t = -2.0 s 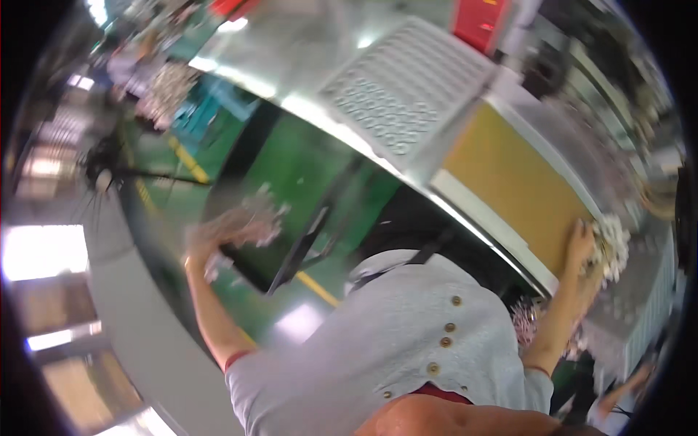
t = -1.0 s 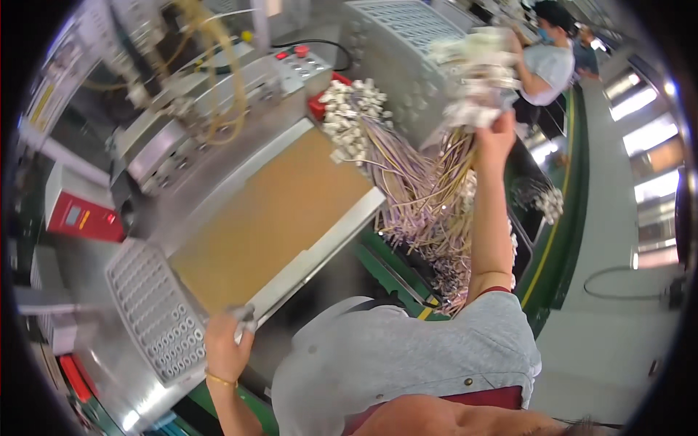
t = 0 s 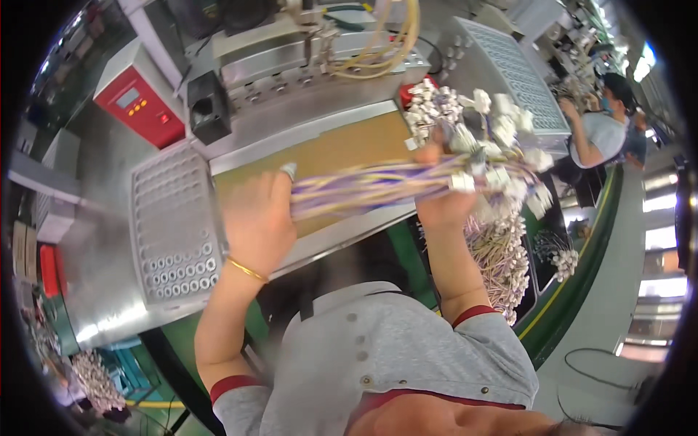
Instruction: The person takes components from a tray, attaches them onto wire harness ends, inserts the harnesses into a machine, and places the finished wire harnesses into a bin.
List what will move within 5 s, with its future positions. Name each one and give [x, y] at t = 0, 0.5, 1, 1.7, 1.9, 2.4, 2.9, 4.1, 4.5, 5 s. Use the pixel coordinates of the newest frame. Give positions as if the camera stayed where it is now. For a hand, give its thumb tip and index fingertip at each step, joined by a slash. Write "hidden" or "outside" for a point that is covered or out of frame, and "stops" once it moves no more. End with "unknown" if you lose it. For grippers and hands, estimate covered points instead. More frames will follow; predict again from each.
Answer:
bundle of purple and yellow wires with white connectors: [414, 181] [322, 155] [320, 166] [310, 147] stops
single purple and yellow wire harness: hidden hidden hidden [254, 178] [251, 185] [269, 176] [277, 177] [282, 167] [309, 150] [319, 153]
small metal ring component: hidden hidden hidden hidden hidden [182, 254] [260, 184] [267, 177] [305, 137] [348, 104]
left hand: [287, 202]/[292, 179] [282, 213]/[257, 171] [296, 250]/[285, 220] [227, 195]/[225, 175] [233, 198]/[232, 179] [196, 248]/[182, 245] [250, 193]/[244, 177] [254, 179]/[259, 168] [282, 157]/[279, 137] [270, 171]/[271, 159]
right hand: [482, 163]/[438, 140] [348, 163]/[343, 147] [274, 184]/[263, 175] [264, 181]/[253, 169] [262, 190]/[261, 185] [277, 177]/[275, 175] [273, 180]/[274, 177] [277, 180]/[275, 179] [309, 134]/[305, 131] [356, 94]/[353, 97]

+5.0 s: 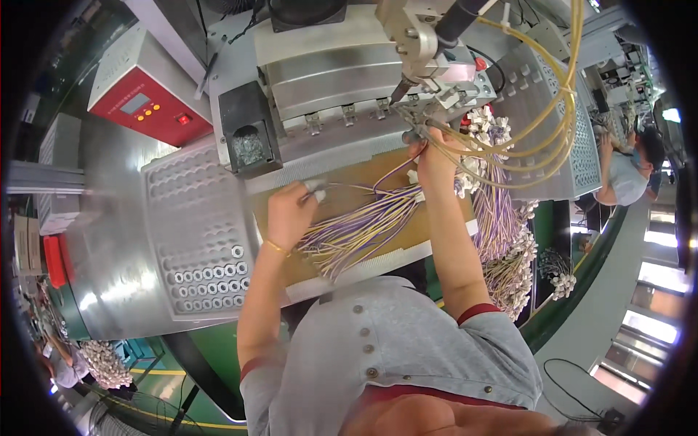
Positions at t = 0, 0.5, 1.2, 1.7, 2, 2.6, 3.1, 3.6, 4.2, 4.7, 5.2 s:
single purple and yellow wire harness: [378, 189] [365, 191] [350, 191] [364, 190] [366, 187] [380, 182] [391, 182] [382, 187] [335, 199] [334, 202] [364, 209]
small metal ring component: hidden hidden [234, 232] [337, 210] [344, 211] [368, 190] [434, 125] hidden hidden hidden hidden
small metal ring component: hidden hidden hidden hidden hidden hidden hidden hidden hidden [229, 224] [338, 216]
left hand: [320, 198]/[322, 184] [310, 217]/[307, 201] [237, 242]/[230, 227] [335, 221]/[327, 195] [343, 225]/[334, 196] [361, 193]/[363, 175] [340, 196]/[347, 187] [293, 182]/[297, 166] [197, 257]/[189, 258] [233, 235]/[225, 217] [336, 229]/[327, 199]
right hand: [426, 126]/[423, 129] [392, 173]/[391, 165] [345, 204]/[341, 198] [356, 210]/[360, 205] [360, 212]/[367, 208] [368, 198]/[364, 190] [438, 128]/[435, 130] [454, 137]/[449, 133] [344, 208]/[344, 204] [339, 207]/[339, 203] [353, 220]/[355, 210]

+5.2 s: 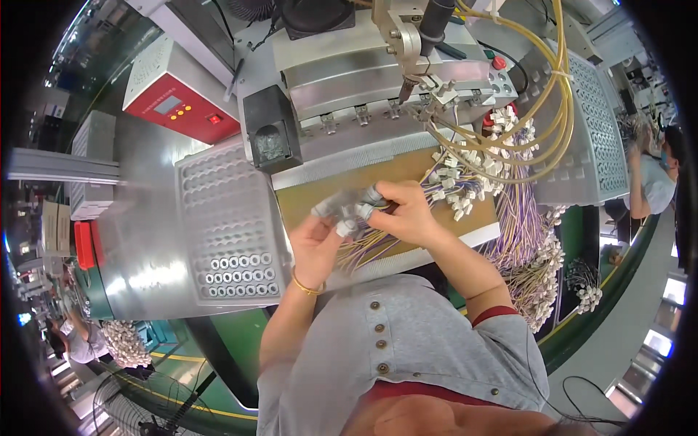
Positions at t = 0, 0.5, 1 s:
single purple and yellow wire harness: [376, 205] [382, 195] [409, 186]
small metal ring component: [351, 210] [358, 198] [491, 125]
left hand: [349, 223]/[342, 194] [341, 203]/[348, 188] [344, 193]/[347, 176]
right hand: [365, 214]/[369, 205] [368, 202]/[366, 197] [485, 128]/[482, 132]

